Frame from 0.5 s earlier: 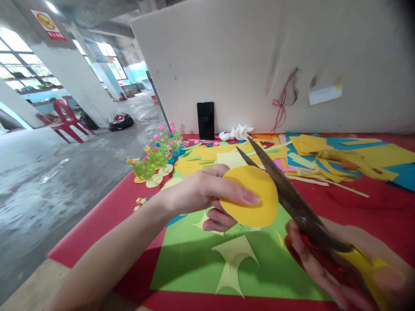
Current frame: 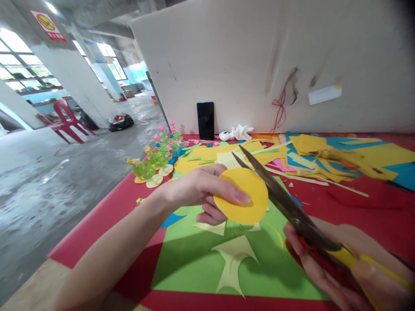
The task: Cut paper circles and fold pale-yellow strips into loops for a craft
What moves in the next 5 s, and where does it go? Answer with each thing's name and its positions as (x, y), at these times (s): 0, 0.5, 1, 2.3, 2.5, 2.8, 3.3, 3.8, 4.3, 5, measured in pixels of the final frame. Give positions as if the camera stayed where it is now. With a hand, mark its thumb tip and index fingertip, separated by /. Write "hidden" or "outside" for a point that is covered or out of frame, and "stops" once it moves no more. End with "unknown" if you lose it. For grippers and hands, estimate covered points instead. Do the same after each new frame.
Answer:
scissors with red and yellow handles: hidden (296, 195) (273, 205) (262, 204) stops
bright yellow paper circle: (241, 196) (248, 200) (260, 205) (241, 237) (234, 230) (239, 206) (228, 255) stops
pale-yellow paper circle: hidden hidden hidden hidden (220, 247) (202, 233) (213, 240) (217, 238) (226, 233) (217, 252)
pale-yellow paper circle: hidden hidden hidden hidden hidden hidden (195, 250) (198, 241) (201, 258) (204, 248)
left hand: (250, 203)/(208, 197) (258, 205)/(228, 214) (274, 208)/(253, 227) (248, 245)/(257, 257) (231, 246)/(239, 265) (208, 235)/(210, 251) (203, 239)/(212, 259) (203, 246)/(211, 230) (206, 256)/(206, 237) (205, 254)/(195, 229)

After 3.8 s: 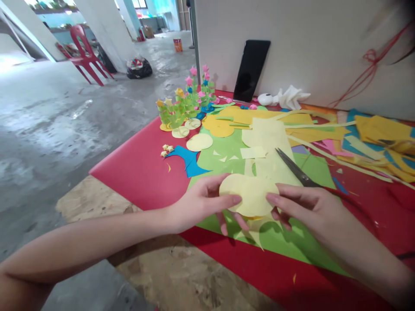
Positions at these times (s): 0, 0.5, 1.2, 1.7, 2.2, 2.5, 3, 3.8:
pale-yellow paper circle: (259, 196) (267, 194) (255, 209) (265, 190) (263, 193) (264, 192) (265, 194) (251, 204)
pale-yellow paper circle: (239, 194) (240, 209) (241, 201) (256, 189) (254, 194) (253, 191) (255, 197) hidden
pale-yellow paper circle: hidden (225, 196) (225, 194) (225, 199) (224, 206) (224, 197) (229, 174) (236, 194)
left hand: (245, 199)/(257, 187) (249, 209)/(246, 192) (240, 207)/(231, 183) (235, 180)/(238, 181) (240, 191)/(238, 190) (237, 180)/(239, 184) (229, 173)/(232, 164) (248, 202)/(246, 202)
right hand: (265, 197)/(275, 217) (268, 196)/(277, 213) (256, 210)/(259, 222) (267, 190)/(282, 211) (264, 195)/(284, 216) (265, 190)/(281, 211) (265, 192)/(275, 207) (253, 203)/(266, 212)

